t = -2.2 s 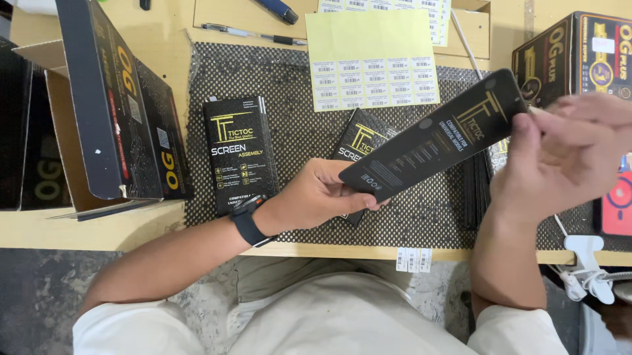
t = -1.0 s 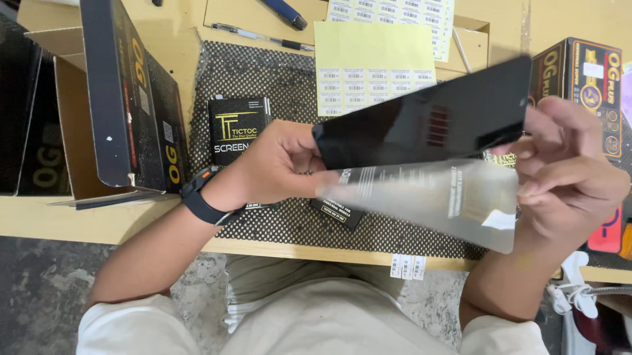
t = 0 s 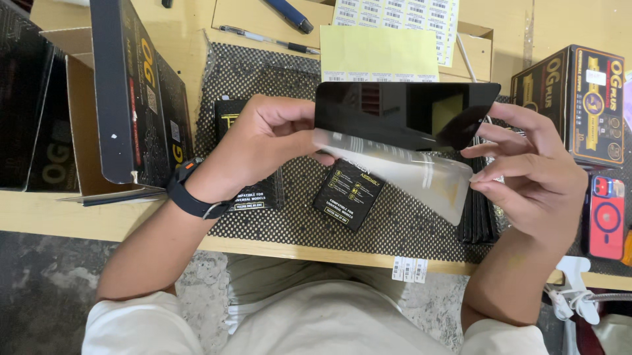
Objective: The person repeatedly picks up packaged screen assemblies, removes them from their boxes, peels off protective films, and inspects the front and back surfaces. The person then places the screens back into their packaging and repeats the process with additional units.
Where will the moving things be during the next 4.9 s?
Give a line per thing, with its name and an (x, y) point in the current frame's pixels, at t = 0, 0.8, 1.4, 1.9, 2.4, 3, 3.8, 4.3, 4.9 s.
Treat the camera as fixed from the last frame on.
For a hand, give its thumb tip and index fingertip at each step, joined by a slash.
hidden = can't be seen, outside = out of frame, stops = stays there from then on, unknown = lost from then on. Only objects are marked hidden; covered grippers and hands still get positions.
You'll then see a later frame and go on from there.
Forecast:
phone screen assembly with printed film: (403, 116) (410, 116) (415, 121) (421, 114) (403, 98) (398, 99) (400, 104) (405, 111) (417, 139)
left hand: (333, 145)/(348, 132) (328, 140)/(338, 127) (326, 141)/(336, 129) (336, 140)/(342, 133) (325, 130)/(328, 112) (313, 123)/(315, 117) (318, 117)/(322, 113) (327, 126)/(329, 123) (327, 145)/(345, 109)
right hand: (479, 185)/(481, 181) (491, 189)/(492, 185) (510, 160)/(508, 146) (508, 145)/(513, 145) (466, 178)/(475, 179) (469, 190)/(471, 186) (469, 188)/(473, 187) (512, 154)/(532, 143) (503, 186)/(506, 182)

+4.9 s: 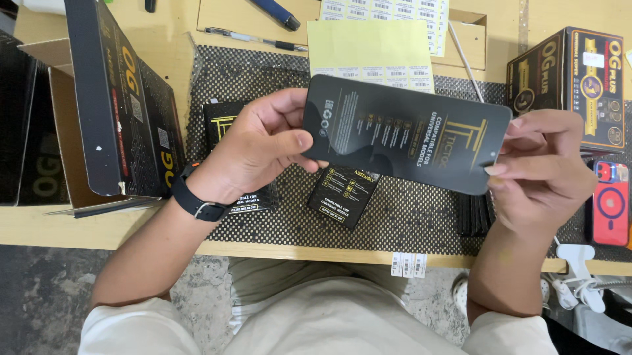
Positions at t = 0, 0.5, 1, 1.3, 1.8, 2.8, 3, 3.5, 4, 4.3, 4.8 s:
phone screen assembly with printed film: (405, 133) (394, 152) (396, 154) (397, 163) (397, 154) (392, 87) (404, 101) (396, 90) (382, 105) (380, 114) (378, 111)
left hand: (312, 144)/(330, 106) (315, 155)/(331, 150) (316, 142)/(329, 170) (321, 149)/(327, 174) (326, 149)/(326, 188) (349, 156)/(348, 123) (361, 174)/(360, 141) (351, 165)/(344, 135) (358, 187)/(347, 156) (365, 195)/(353, 164) (370, 193)/(356, 162)
right hand: (495, 177)/(498, 172) (493, 180)/(495, 168) (500, 154)/(503, 151) (509, 154)/(512, 146) (508, 152)/(508, 148) (399, 216)/(403, 197) (365, 241)/(356, 172) (433, 145)/(472, 89) (368, 193)/(367, 160) (378, 177)/(371, 168) (403, 172)/(369, 167)

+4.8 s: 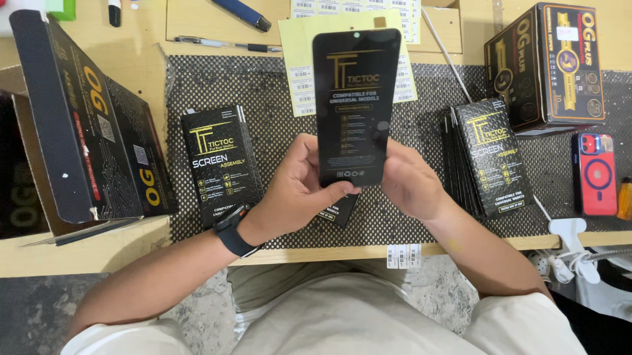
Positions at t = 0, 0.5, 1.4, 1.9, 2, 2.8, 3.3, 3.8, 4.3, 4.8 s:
phone screen assembly with printed film: (354, 108) (376, 125) (373, 125) (368, 133) (360, 137) (354, 144) (331, 163) (337, 163) (329, 167) (341, 159)
left hand: (354, 192)/(337, 162) (365, 199)/(351, 172) (361, 199)/(348, 172) (351, 190)/(342, 151) (344, 176)/(338, 139) (310, 146)/(340, 144) (315, 149)/(313, 111) (272, 142)/(322, 110) (292, 147)/(318, 130) (307, 149)/(312, 97)
right hand: (385, 168)/(351, 165) (391, 155)/(368, 149) (407, 147)/(375, 137) (390, 157)/(375, 149) (381, 160)/(365, 150) (366, 171)/(360, 158) (344, 184)/(337, 174) (357, 185)/(346, 177) (346, 189)/(337, 183) (355, 184)/(340, 168)

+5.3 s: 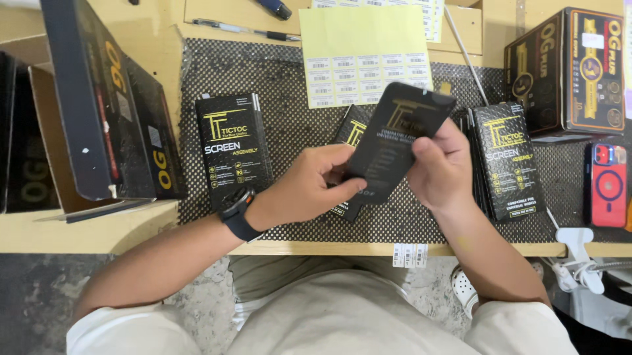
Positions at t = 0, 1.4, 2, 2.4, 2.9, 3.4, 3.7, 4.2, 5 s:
phone screen assembly with printed film: (395, 143) (381, 90) (323, 79) (309, 92) (332, 104) (357, 111) (360, 119) (370, 134) (372, 141)
small white barcode sticker: (422, 255) (422, 255) (422, 255) (422, 255) (424, 253) (428, 181) (361, 143) (370, 149) (370, 150)
left hand: (363, 188)/(367, 177) (358, 166)/(341, 99) (322, 161)/(341, 120) (336, 155)/(348, 118) (340, 179)/(370, 147) (335, 192)/(371, 162) (340, 202)/(363, 163) (340, 208)/(371, 165) (356, 209)/(381, 171)
right hand: (414, 144)/(409, 121) (360, 163)/(359, 134) (350, 200)/(381, 134) (428, 247)/(405, 222) (454, 294)/(428, 270) (432, 194)/(443, 179) (351, 149)/(363, 136) (361, 151)/(378, 142) (359, 154)/(449, 72)

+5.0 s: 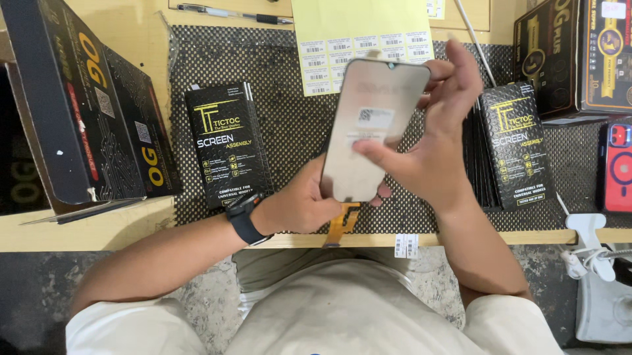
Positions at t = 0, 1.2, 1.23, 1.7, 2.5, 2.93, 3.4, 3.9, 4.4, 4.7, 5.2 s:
phone screen assembly with printed film: (369, 130) (369, 86) (374, 90) (494, 47) (491, 66) (505, 70) (400, 90) hidden hidden hidden hidden
black TICTOC screen box: (365, 162) (365, 162) (365, 162) (365, 162) (353, 140) (363, 144) (353, 134) (341, 119) (539, 79) (533, 144) (526, 144)
left hand: (355, 202)/(380, 162) (335, 152)/(333, 85) (341, 152)/(335, 88) (357, 187)/(355, 124) (349, 182)/(370, 111) (355, 180)/(372, 128) (350, 172)/(348, 102) (347, 163)/(315, 74) (320, 137)/(313, 78) (276, 153)/(256, 122) (281, 151)/(259, 87)
right hand: (356, 145)/(452, 52) (372, 158)/(349, 109) (364, 154)/(346, 110) (460, 80)/(472, 59) (476, 99)/(493, 61) (484, 107)/(494, 64) (405, 131)/(390, 94) (338, 201)/(348, 88) (539, 128)/(587, 46) (549, 159)/(565, 123) (484, 193)/(546, 132)

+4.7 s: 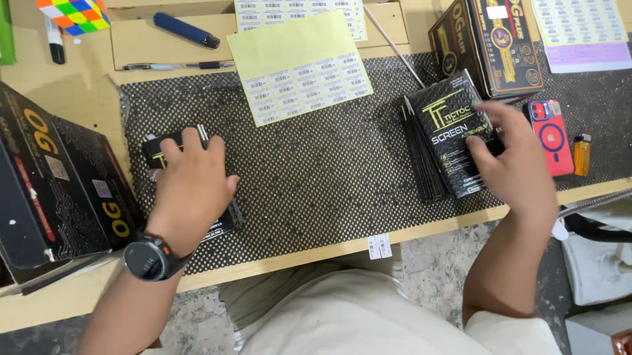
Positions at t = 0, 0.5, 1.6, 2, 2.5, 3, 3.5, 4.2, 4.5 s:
black TICTOC screen box: (190, 182) (191, 186) (270, 175) (254, 171) (253, 161) (265, 173) (276, 166) stops
phone screen assembly with orange flex cable: hidden hidden hidden hidden (340, 132) (372, 75) (342, 161) (275, 122) (234, 107)
left hand: (237, 186)/(213, 161) (241, 182)/(209, 129) (292, 201)/(306, 146) (287, 178)/(309, 152) (298, 185)/(299, 133) (294, 166)/(256, 156) (323, 210)/(353, 187) (273, 191)/(288, 141) (265, 196)/(273, 130)
right hand: (474, 144)/(478, 112) (432, 184)/(467, 121) (326, 174)/(324, 171) (329, 167)/(322, 160) (357, 141)/(371, 159) (425, 95)/(417, 71) (366, 129)/(366, 139) (321, 196)/(300, 188) (308, 229)/(295, 190)

